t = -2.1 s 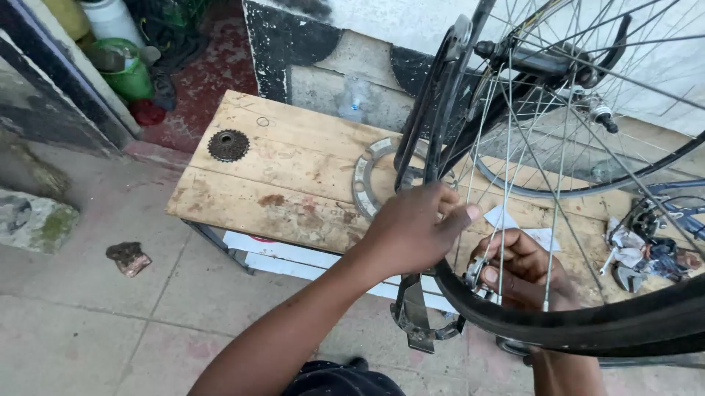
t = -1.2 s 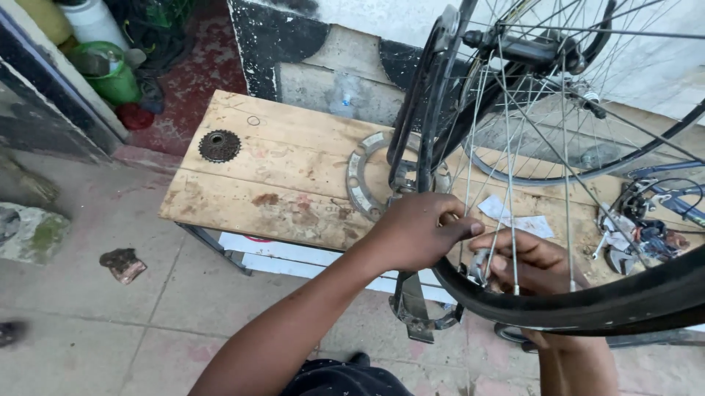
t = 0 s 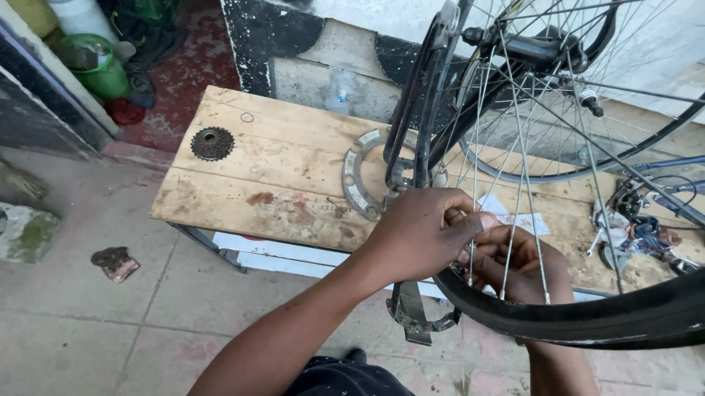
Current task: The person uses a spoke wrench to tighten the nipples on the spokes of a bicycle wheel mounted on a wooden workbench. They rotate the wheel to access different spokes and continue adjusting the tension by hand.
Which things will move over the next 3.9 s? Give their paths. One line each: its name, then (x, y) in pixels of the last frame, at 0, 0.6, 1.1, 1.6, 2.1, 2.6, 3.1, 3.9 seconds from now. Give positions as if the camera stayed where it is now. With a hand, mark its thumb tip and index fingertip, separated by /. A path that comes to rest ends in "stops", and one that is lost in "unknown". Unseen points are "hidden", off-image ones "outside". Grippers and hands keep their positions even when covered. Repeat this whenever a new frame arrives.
round silver spoke wrench: (467, 264) (468, 260) (476, 269) (471, 263) (467, 257) (508, 238) (511, 257) (478, 246)
left hand: (494, 218)/(483, 230) (493, 218)/(482, 228) (497, 224)/(434, 263) (486, 219)/(454, 262) (461, 195)/(451, 200) (477, 210)/(468, 232) (517, 214)/(508, 240) (468, 216)/(478, 212)
right hand: (464, 255)/(473, 243) (460, 266)/(460, 255) (482, 274)/(471, 252) (466, 259)/(467, 258) (466, 260)/(467, 248) (527, 236)/(538, 228) (525, 254)/(525, 243) (488, 250)/(493, 233)

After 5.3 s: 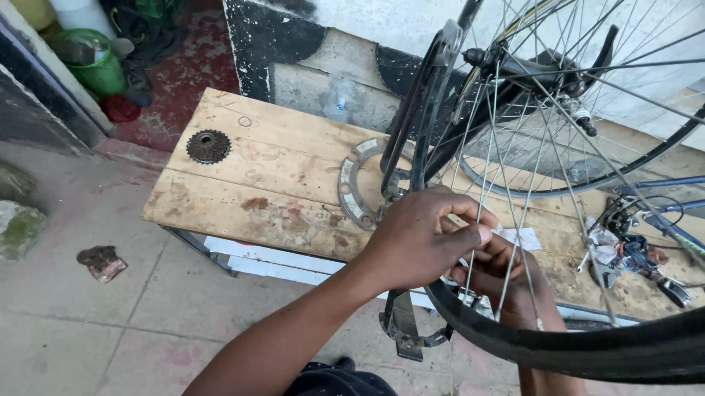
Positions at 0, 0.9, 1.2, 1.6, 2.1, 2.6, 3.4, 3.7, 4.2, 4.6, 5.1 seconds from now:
round silver spoke wrench: (464, 271) (445, 258) (447, 265) (446, 263) (471, 238) (501, 284) (501, 352) (468, 356) (458, 360) stops
left hand: (488, 228)/(489, 232) (455, 208)/(448, 189) (441, 205)/(453, 209) (440, 205)/(451, 212) (441, 208)/(449, 212) (451, 211)/(448, 232) (388, 256)/(362, 287) (395, 282)/(389, 275) (382, 259)/(384, 280) (399, 285)/(405, 254) (392, 277)/(396, 255)
right hand: (448, 273)/(453, 256) (447, 257)/(457, 257) (451, 258)/(460, 250) (456, 257)/(472, 248) (478, 235)/(497, 224) (516, 273)/(526, 274) (514, 331)/(525, 350) (476, 334)/(484, 346) (462, 335)/(467, 352) (459, 331)/(468, 347) (460, 325)/(471, 347)

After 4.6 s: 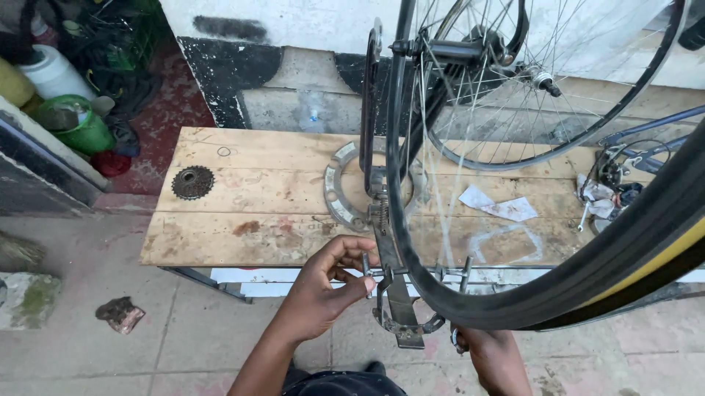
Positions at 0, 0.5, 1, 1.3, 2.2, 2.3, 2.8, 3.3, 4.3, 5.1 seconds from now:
round silver spoke wrench: (456, 340) (457, 340) (457, 341) (457, 341) (457, 342) (460, 343) hidden hidden hidden (480, 284)
left hand: (371, 277)/(375, 246) (365, 271)/(370, 249) (373, 272)/(377, 254) (373, 273)/(378, 257) (373, 274)/(378, 259) (373, 274)/(378, 259) (375, 277)/(379, 259) (374, 282)/(381, 273) (355, 240)/(363, 235) (419, 179)/(415, 167)
right hand: (454, 312)/(465, 325) (452, 305)/(467, 325) (455, 310)/(465, 326) (456, 311)/(467, 329) (450, 308)/(467, 329) (451, 309)/(468, 331) (472, 310)/(478, 296) (469, 302)/(475, 296) (460, 306)/(464, 287) (467, 280)/(465, 274)

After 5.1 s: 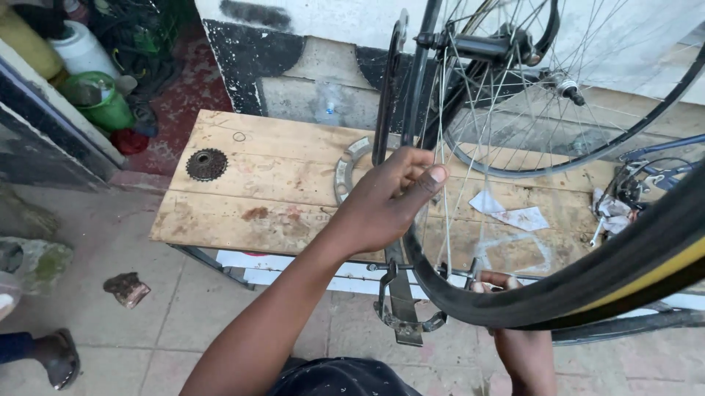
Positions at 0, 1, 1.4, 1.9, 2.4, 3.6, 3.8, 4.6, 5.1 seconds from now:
black bicycle wheel with yellow rim tape: (479, 47) (485, 53) (493, 54) (493, 59) (467, 71) (463, 67) (466, 67) (481, 54) (489, 47)
round silver spoke wrench: (490, 289) hidden hidden (517, 339) (513, 345) hidden hidden (526, 342) (527, 345)
left hand: (442, 175)/(436, 164) (429, 177)/(416, 162) (453, 198)/(434, 165) (456, 194)/(461, 179) (445, 191)/(463, 172) (515, 189)/(553, 162) (509, 191)/(550, 171) (444, 187)/(454, 190) (427, 163)/(440, 158)
right hand: (477, 284)/(475, 278) (484, 273)/(475, 273) (504, 296)/(516, 313) (467, 315)/(506, 340) (483, 316)/(523, 346) (509, 306)/(526, 316) (508, 305)/(522, 311) (525, 307)/(537, 332) (528, 311)/(535, 325)

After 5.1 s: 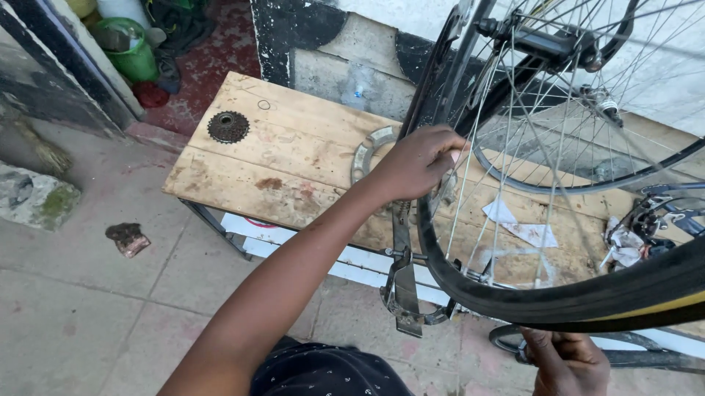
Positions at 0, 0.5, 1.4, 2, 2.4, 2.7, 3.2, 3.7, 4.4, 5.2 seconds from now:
black bicycle wheel with yellow rim tape: (542, 44) (544, 45) (542, 42) (536, 40) stops
round silver spoke wrench: (521, 352) (521, 354) (520, 318) (519, 296) (516, 294) (514, 295) (503, 285) (465, 248) (459, 248) (465, 250)
left hand: (454, 156)/(467, 152) (451, 139)/(468, 129) (445, 175)/(459, 169) (458, 203)/(479, 189) (486, 213)/(510, 196) (500, 213)/(519, 192) (480, 213)/(476, 165) (467, 213)/(478, 213) (467, 202)/(476, 209) (476, 211)/(437, 254)
right hand: (528, 320)/(533, 334) (531, 326)/(532, 330) (526, 311)/(534, 292) (536, 297)/(533, 282) (541, 289)/(533, 278) (527, 291)/(531, 281) (518, 281)/(523, 268) (473, 246)/(476, 231) (457, 246)/(462, 235) (459, 254)/(471, 231)

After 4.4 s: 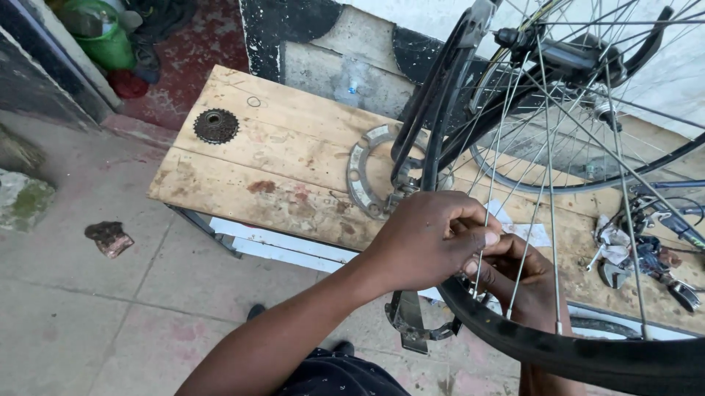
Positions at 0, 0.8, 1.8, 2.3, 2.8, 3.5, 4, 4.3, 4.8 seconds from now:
round silver spoke wrench: (471, 267) (478, 269) (471, 275) hidden hidden (467, 272) (477, 271) (487, 275) (485, 260)
left hand: (488, 229)/(495, 234) (499, 240)/(455, 281) (496, 236)/(472, 273) (497, 235)/(446, 267) (495, 237)/(441, 266) (504, 246)/(494, 251) (470, 228)/(473, 233) (477, 231)/(457, 247) (474, 235)/(471, 239)
right hand: (470, 265)/(475, 254) (472, 274)/(483, 249) (472, 269)/(481, 253) (474, 263)/(482, 251) (478, 264)/(476, 266) (477, 273)/(478, 251) (485, 282)/(478, 252) (495, 283)/(486, 255) (485, 270)/(493, 243)

